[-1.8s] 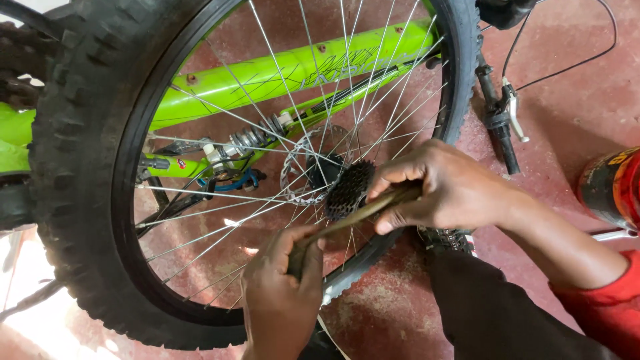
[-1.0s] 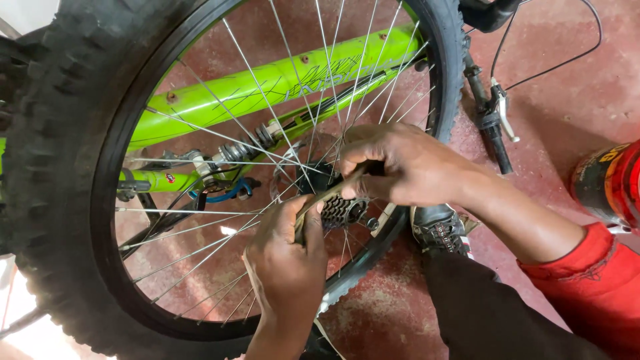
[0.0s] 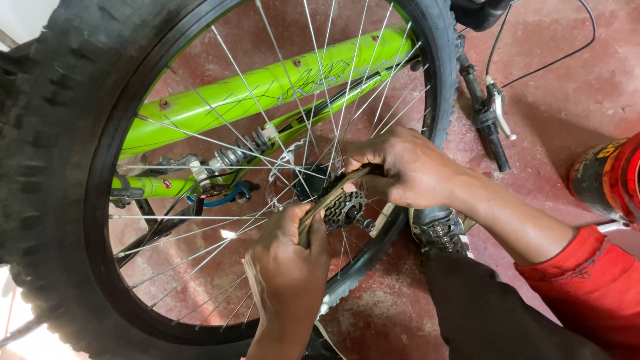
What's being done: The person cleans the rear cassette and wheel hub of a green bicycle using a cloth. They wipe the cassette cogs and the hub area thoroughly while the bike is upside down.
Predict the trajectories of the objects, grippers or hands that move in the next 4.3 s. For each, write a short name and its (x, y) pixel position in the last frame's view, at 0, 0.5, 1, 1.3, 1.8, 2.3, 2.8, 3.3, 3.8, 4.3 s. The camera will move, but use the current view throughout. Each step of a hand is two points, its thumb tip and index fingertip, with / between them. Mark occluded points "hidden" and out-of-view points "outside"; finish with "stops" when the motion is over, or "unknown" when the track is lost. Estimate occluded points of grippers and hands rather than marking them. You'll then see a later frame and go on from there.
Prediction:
dirty tan cloth: (332, 192) (332, 188) (340, 193) (345, 189) (352, 191) (351, 186) (340, 192) (341, 195) (340, 204) (338, 198)
left hand: (314, 217)/(308, 208) (313, 218)/(308, 212) (325, 220)/(316, 211) (315, 209)/(308, 217) (329, 206)/(313, 207) (326, 204)/(315, 203) (304, 210)/(301, 214) (304, 218)/(303, 218) stops
right hand: (364, 185)/(362, 184) (367, 182)/(360, 181) (368, 181)/(374, 188) (368, 184)/(371, 189) (380, 186)/(379, 193) (375, 186)/(388, 199) (365, 185)/(387, 196) (370, 183)/(393, 196) (373, 189)/(390, 206) (371, 190)/(391, 203)

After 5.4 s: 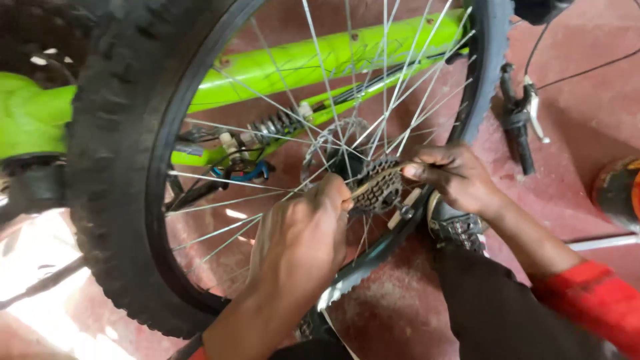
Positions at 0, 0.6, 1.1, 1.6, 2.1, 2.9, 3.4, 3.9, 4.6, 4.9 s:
dirty tan cloth: (373, 181) (339, 219) (361, 251) (360, 236) (368, 252) (384, 263) (367, 170) (371, 164) (372, 170) (374, 172)
left hand: (335, 211)/(337, 213) (306, 247)/(291, 237) (341, 295)/(352, 262) (329, 259)/(342, 244) (354, 297)/(375, 245) (364, 321)/(366, 256) (331, 193)/(333, 183) (358, 187)/(337, 175) (338, 194)/(338, 185) (341, 198)/(337, 188)
right hand: (408, 179)/(418, 192) (390, 195)/(413, 208) (422, 242)/(378, 197) (402, 223)/(423, 237) (388, 268)/(401, 252) (403, 284)/(401, 275) (403, 172)/(398, 170) (399, 169)/(406, 171) (393, 175)/(405, 175) (395, 174)/(400, 174)

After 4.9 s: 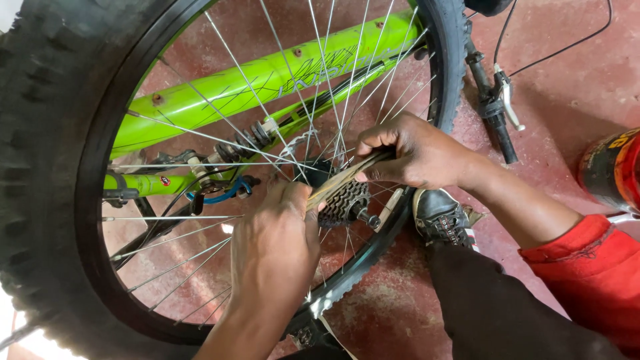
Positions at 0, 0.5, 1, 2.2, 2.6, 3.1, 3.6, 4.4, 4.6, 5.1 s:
dirty tan cloth: (340, 180) (346, 182) (345, 191) (328, 201) (340, 198) (341, 196) (341, 199) (325, 211) (343, 200) (329, 190)
left hand: (309, 211)/(304, 201) (309, 210)/(305, 203) (303, 220)/(302, 221) (294, 227)/(288, 231) (300, 223)/(303, 226) (305, 226)/(306, 236) (308, 220)/(309, 224) (292, 246)/(290, 250) (313, 231)/(315, 233) (287, 222)/(285, 210)
right hand: (363, 179)/(367, 179) (380, 181)/(372, 178) (375, 186)/(380, 179) (371, 186)/(372, 179) (378, 186)/(380, 177) (378, 189)/(383, 182) (378, 189)/(389, 187) (372, 184)/(376, 181) (378, 188)/(387, 188) (373, 187)/(370, 179)

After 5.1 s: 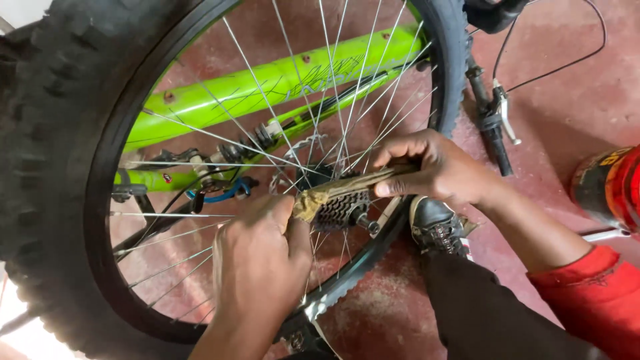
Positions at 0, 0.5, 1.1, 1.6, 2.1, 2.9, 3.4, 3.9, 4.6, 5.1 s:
dirty tan cloth: (335, 191) (329, 190) (342, 199) (347, 190) (342, 191) (345, 193) (349, 192) (306, 191) (337, 220) (344, 203)
left hand: (294, 221)/(292, 209) (293, 218)/(287, 218) (310, 221)/(305, 234) (316, 207)/(311, 221) (314, 204)/(307, 214) (314, 217)/(309, 242) (328, 212)/(318, 230) (272, 228)/(270, 218) (326, 249)/(336, 246) (329, 212)/(328, 226)
right hand: (378, 190)/(375, 182) (370, 175)/(382, 175) (378, 191)/(384, 190) (382, 187)/(405, 191) (378, 180)/(379, 183) (378, 175)/(385, 184) (386, 176)/(388, 185) (356, 169)/(356, 177) (354, 217)/(363, 215) (366, 203)/(368, 205)

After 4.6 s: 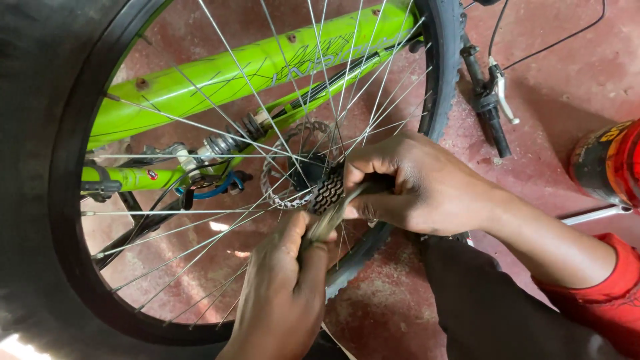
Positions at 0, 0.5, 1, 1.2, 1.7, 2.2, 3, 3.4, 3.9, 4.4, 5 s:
dirty tan cloth: (332, 215) (338, 196) (345, 200) (350, 211) (341, 208) (338, 183) (342, 184) (347, 188) (344, 192) (340, 183) (342, 182)
left hand: (322, 246)/(332, 242) (322, 206)/(322, 221) (314, 208)/(318, 228) (334, 222)/(326, 237) (330, 218)/(316, 221) (316, 207)/(305, 196) (325, 209)/(316, 197) (324, 209)/(317, 215) (326, 212)/(318, 209) (317, 204)/(310, 201) (323, 199)/(310, 218)
right hand: (349, 211)/(359, 209) (362, 195)/(364, 198) (392, 191)/(388, 188) (397, 206)/(377, 197) (372, 194)/(371, 194) (360, 175)/(363, 167) (365, 173)/(369, 162) (372, 179)/(371, 182) (374, 184)/(385, 194) (369, 179)/(384, 195) (372, 184)/(390, 200)

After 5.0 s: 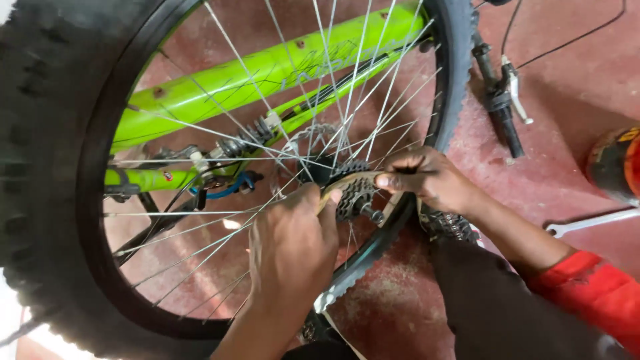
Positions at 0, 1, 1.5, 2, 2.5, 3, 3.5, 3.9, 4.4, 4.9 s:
dirty tan cloth: (348, 181) (361, 188) (344, 186) (330, 180) (342, 189) (342, 185) (351, 188) (348, 188) (352, 185) (343, 189)
left hand: (329, 198)/(317, 217) (338, 211)/(331, 215) (321, 213)/(313, 229) (299, 203)/(291, 213) (315, 217)/(305, 229) (317, 215)/(308, 226) (330, 209)/(321, 217) (324, 207)/(316, 231) (330, 206)/(322, 234) (318, 207)/(310, 234)
right hand: (377, 183)/(396, 198) (388, 178)/(395, 190) (377, 171)/(395, 185) (371, 166)/(392, 184) (375, 173)/(391, 182) (374, 166)/(391, 177) (384, 179)/(394, 189) (382, 178)/(400, 192) (386, 177)/(400, 193) (378, 178)/(390, 193)

